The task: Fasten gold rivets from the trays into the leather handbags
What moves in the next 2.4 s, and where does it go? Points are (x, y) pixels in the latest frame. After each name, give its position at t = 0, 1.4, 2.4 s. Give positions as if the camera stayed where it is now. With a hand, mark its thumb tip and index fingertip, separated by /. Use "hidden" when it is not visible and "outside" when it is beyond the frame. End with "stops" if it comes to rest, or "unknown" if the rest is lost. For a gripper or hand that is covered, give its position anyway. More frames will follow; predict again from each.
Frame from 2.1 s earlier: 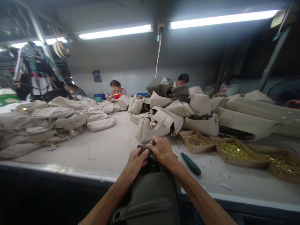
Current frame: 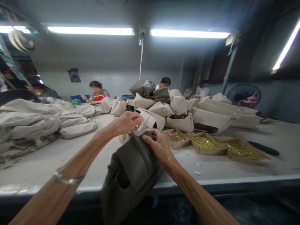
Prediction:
dark olive leather handbag: (131, 175) (136, 162) (141, 153)
left hand: (145, 124)/(144, 125) (107, 164)/(113, 164) (119, 143)/(127, 135)
right hand: (144, 136)/(144, 134) (126, 162)/(124, 169) (142, 150)/(143, 151)

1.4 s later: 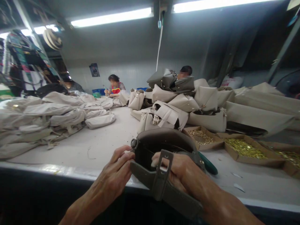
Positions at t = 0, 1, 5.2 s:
dark olive leather handbag: (165, 169) (169, 156) (173, 157)
left hand: (131, 165)/(138, 166) (141, 141)/(151, 133) (150, 143)/(154, 140)
right hand: (155, 168)/(151, 176) (170, 153)/(171, 154) unknown

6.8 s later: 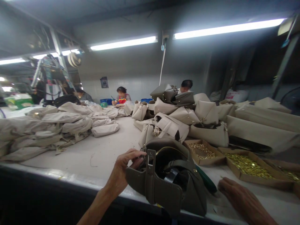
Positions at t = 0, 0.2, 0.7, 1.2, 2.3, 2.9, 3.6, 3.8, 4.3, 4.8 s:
dark olive leather handbag: (167, 178) (167, 177) (166, 178) (151, 182) (160, 174) (162, 189) (168, 189) (169, 186) (167, 185) (171, 183)
gold rivet post: hidden hidden (185, 152) (130, 162) hidden hidden hidden hidden hidden hidden
left hand: (142, 159)/(147, 156) (142, 158)/(146, 156) (142, 158)/(145, 155) (135, 164)/(137, 155) (135, 161)/(139, 161) (131, 177)/(133, 159) (137, 160)/(140, 153) (138, 161)/(141, 156) (133, 174)/(135, 170) (134, 165)/(137, 168)
right hand: (223, 186)/(222, 194) (225, 188)/(217, 190) (187, 153)/(187, 153) (133, 160)/(136, 159) (135, 160)/(138, 161) (144, 153)/(147, 155) (144, 163)/(145, 164) (144, 157)/(146, 158) (140, 161)/(143, 165) (141, 168)/(142, 170)

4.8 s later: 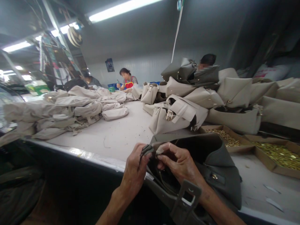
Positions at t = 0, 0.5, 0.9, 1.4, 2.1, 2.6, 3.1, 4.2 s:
dark olive leather handbag: (195, 175) (200, 173) (192, 176) (190, 175) (190, 177) (191, 177) (198, 179) (160, 170)
left hand: (149, 152)/(151, 154) (154, 148)/(158, 154) (153, 148)/(156, 160) (153, 148)/(156, 159) (153, 147)/(157, 159) (155, 149)/(162, 151) (157, 147)/(163, 147) (223, 223)/outside

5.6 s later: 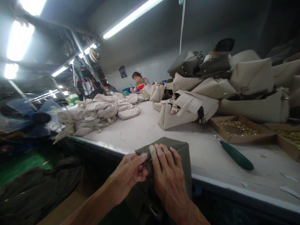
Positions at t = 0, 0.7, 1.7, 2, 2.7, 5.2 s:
dark olive leather handbag: (162, 178) (181, 172) (177, 179) (176, 180) (177, 182) (178, 157)
left hand: (149, 155)/(146, 163) (174, 137)/(172, 139) (173, 142)/(175, 143) (173, 143)/(175, 144) (173, 145)/(173, 147) (174, 144)/(170, 146)
right hand: (157, 163)/(151, 148) (175, 152)/(178, 137) (181, 141)/(176, 139) (180, 143)/(176, 141) (178, 145)/(174, 142) (223, 132)/(221, 133)

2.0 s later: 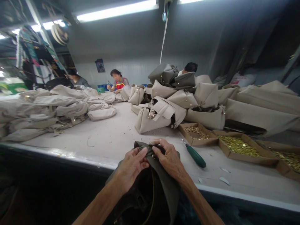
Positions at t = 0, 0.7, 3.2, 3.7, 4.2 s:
dark olive leather handbag: (148, 186) (149, 189) (152, 161) (141, 172) (140, 174)
right hand: (154, 148)/(150, 145) (152, 149)/(149, 147) (188, 135)/(186, 136) (181, 149)/(181, 153) (178, 145)/(178, 148)

